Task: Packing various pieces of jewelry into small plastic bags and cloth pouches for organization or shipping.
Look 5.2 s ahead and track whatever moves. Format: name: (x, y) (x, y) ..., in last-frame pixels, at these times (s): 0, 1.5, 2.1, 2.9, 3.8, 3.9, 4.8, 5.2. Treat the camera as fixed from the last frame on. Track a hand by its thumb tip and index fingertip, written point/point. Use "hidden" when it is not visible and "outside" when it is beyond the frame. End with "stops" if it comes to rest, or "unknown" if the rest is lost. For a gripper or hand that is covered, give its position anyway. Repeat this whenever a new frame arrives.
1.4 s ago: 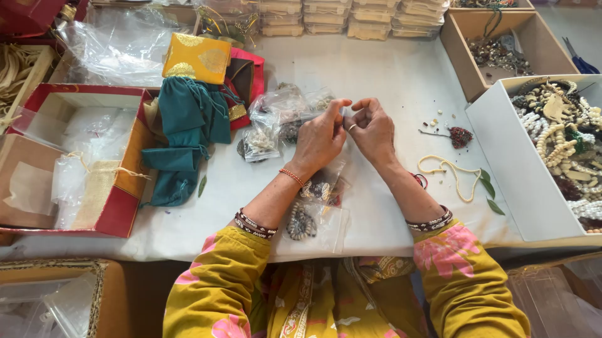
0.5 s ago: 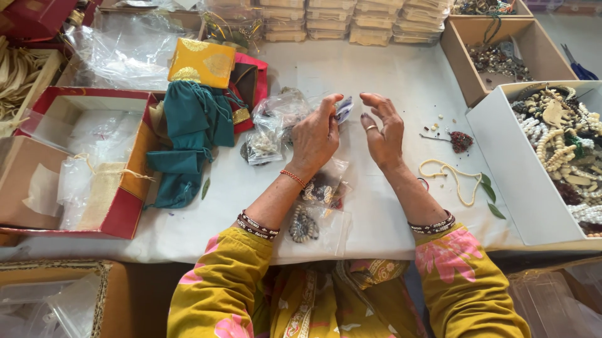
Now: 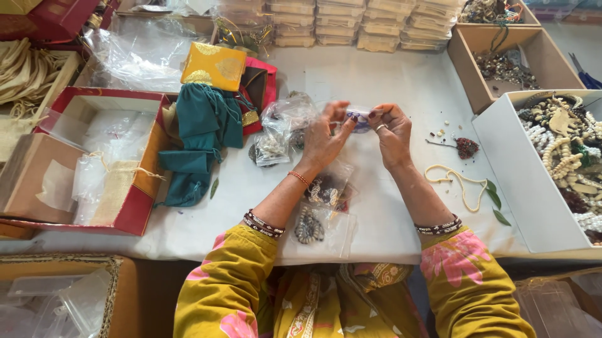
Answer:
small plastic bag of purple beads: (358, 119) (355, 170) stops
small clear plastic bag: hidden hidden hidden hidden (62, 121) (59, 122) (330, 101) (350, 117)
left hand: (354, 119)/(347, 102) (337, 117)/(338, 102) (357, 155)/(364, 150) (261, 99)/(263, 89) (114, 117)/(114, 109) (109, 116)/(112, 107) (306, 95)/(305, 70) (334, 114)/(333, 93)
right hand: (371, 114)/(374, 112) (372, 121)/(371, 119) (372, 124)/(374, 125) (371, 125)/(373, 126) (370, 127)/(372, 127) (370, 127)/(372, 126) (368, 118)/(367, 119) (367, 123)/(362, 121)

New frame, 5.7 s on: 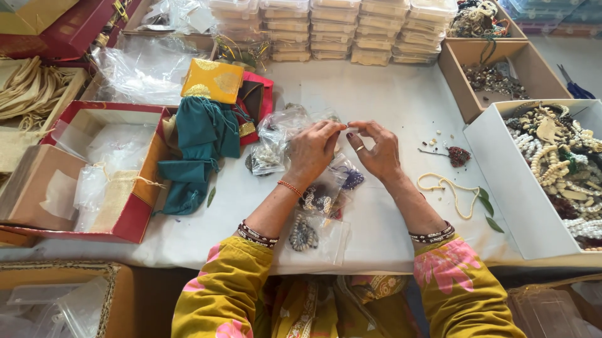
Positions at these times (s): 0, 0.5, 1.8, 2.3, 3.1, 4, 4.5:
small clear plastic bag: (342, 134) (343, 132) (339, 141) (340, 145) (339, 138) (338, 137) (329, 139)
red bead necklace: (401, 206) (401, 206) (401, 206) (401, 206) (401, 206) (384, 203) (333, 148)
cream bead necklace: (451, 190) (451, 190) (451, 190) (451, 190) (451, 190) (451, 190) (419, 200)
left hand: (338, 131)/(342, 127) (344, 133)/(334, 137) (341, 134)/(338, 136) (336, 137)/(334, 138) (333, 139)/(332, 127) (333, 142)/(335, 125) (337, 138)/(330, 122)
right hand: (349, 136)/(351, 125) (358, 129)/(357, 124) (344, 139)/(344, 133) (347, 138)/(348, 135) (392, 118)/(389, 118) (390, 201)/(383, 198) (346, 138)/(341, 131)

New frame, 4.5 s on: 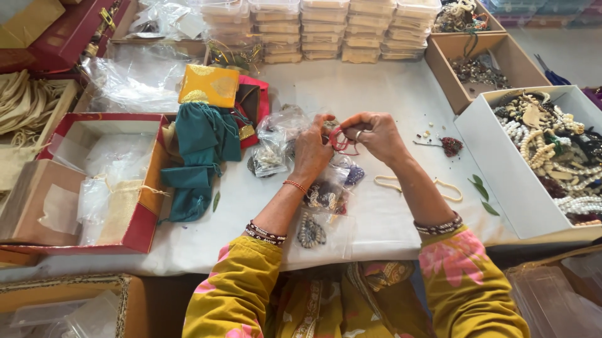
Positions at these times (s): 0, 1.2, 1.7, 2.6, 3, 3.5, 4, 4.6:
red bead necklace: (340, 141) (338, 136) (345, 129) (338, 128) (340, 135) (340, 132) (340, 131) (346, 130)
cream bead necklace: (420, 188) (437, 184) stops
left hand: (338, 133)/(331, 117) (326, 125)/(321, 102) (335, 130)/(331, 108) (326, 121)/(315, 103) (323, 123)/(314, 103) (323, 123)/(315, 107) (325, 126)/(318, 108) (329, 126)/(324, 106)
right hand: (347, 133)/(342, 126) (336, 133)/(338, 127) (341, 125)/(343, 116) (330, 132)/(327, 119) (332, 135)/(325, 128) (335, 131)/(334, 123) (336, 133)/(333, 125) (341, 130)/(338, 125)

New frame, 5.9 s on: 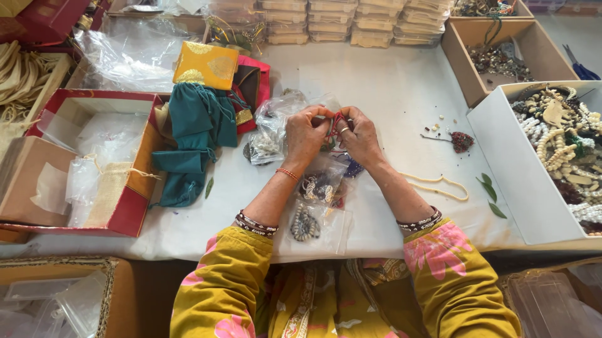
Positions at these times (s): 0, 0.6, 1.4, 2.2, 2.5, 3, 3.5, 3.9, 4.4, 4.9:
red bead necklace: (336, 126) (329, 137) (333, 133) (336, 131) (340, 129) (332, 133) (336, 136) (343, 137) (322, 124) (332, 126)
left hand: (328, 119)/(331, 114) (323, 112)/(316, 98) (325, 119)/(323, 101) (327, 123)/(329, 102) (334, 128)/(336, 109) (323, 120)/(321, 100) (328, 122)/(332, 102) (338, 128)/(341, 109) (312, 113)/(304, 98) (323, 116)/(320, 97)
right hand: (338, 119)/(336, 118) (334, 132)/(328, 125) (340, 126)/(336, 118) (340, 126)/(336, 113) (341, 124)/(346, 119) (337, 128)/(331, 120) (335, 129)/(332, 122) (345, 122)/(353, 119) (324, 136)/(324, 115) (334, 126)/(331, 116)

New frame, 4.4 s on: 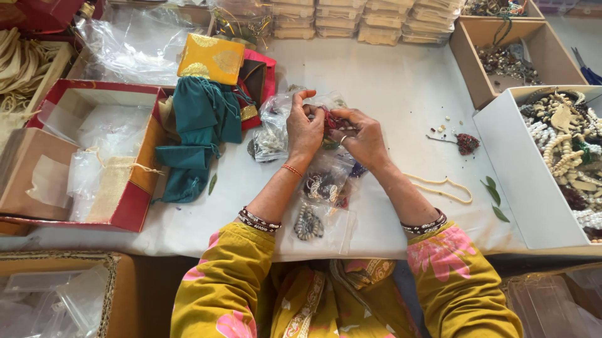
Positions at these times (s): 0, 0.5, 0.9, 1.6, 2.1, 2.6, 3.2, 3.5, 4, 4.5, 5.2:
small clear plastic bag: (329, 120) (338, 123) (340, 123) (328, 117) (323, 110) (323, 107) (339, 119) (350, 118) (355, 124) (336, 117) (353, 120)
red bead necklace: (330, 121) (341, 123) (344, 123) (328, 117) (325, 111) (326, 110) (343, 119) (344, 121) (357, 124) (335, 118) (354, 119)
left hand: (320, 109)/(313, 94) (332, 113)/(329, 94) (334, 118)/(339, 98) (321, 110)/(316, 93) (314, 102)/(302, 83) (315, 100)/(302, 80) (336, 115)/(335, 88) (335, 116)/(338, 90) (348, 125)/(356, 103) (327, 110)/(324, 89) (350, 127)/(360, 106)
right hand: (332, 133)/(332, 112) (343, 123)/(339, 113) (343, 125)/(343, 121) (336, 129)/(336, 115) (340, 128)/(336, 119) (333, 131)/(336, 125) (345, 121)/(344, 115) (344, 123)/(351, 104) (358, 121)/(367, 121) (350, 113)/(345, 112) (355, 119)/(362, 115)

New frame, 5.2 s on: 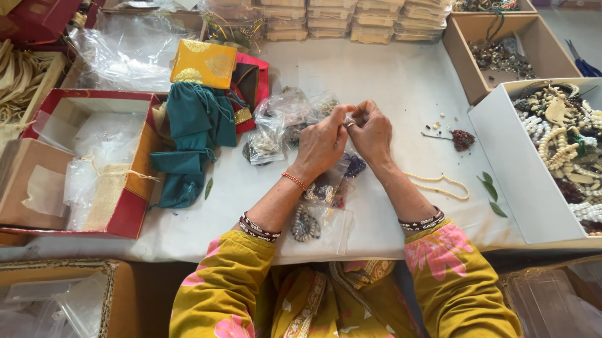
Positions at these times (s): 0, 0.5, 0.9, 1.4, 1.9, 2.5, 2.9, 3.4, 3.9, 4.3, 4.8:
small clear plastic bag: (347, 121) (329, 115) (337, 116) (347, 121) (337, 116) (337, 115) (341, 119) (344, 121) (350, 116) (343, 108) (332, 109)
red bead necklace: (348, 120) (329, 114) (337, 118) (347, 121) (336, 117) (337, 117) (341, 119) (344, 122) (348, 116) (336, 106) (322, 107)
left hand: (344, 128)/(353, 107) (325, 112)/(323, 90) (331, 116)/(332, 93) (344, 129)/(351, 108) (332, 120)/(332, 96) (333, 120)/(335, 97) (337, 123)/(339, 101) (340, 125)/(341, 105) (340, 120)/(338, 97) (341, 111)/(345, 109) (329, 109)/(329, 104)
right hand: (349, 120)/(357, 115) (341, 136)/(337, 109) (340, 118)/(343, 111) (351, 122)/(358, 116) (343, 124)/(342, 116) (341, 121)/(344, 109) (344, 123)/(348, 112) (345, 119)/(348, 108) (351, 114)/(357, 108) (350, 107)/(359, 108) (349, 111)/(352, 108)

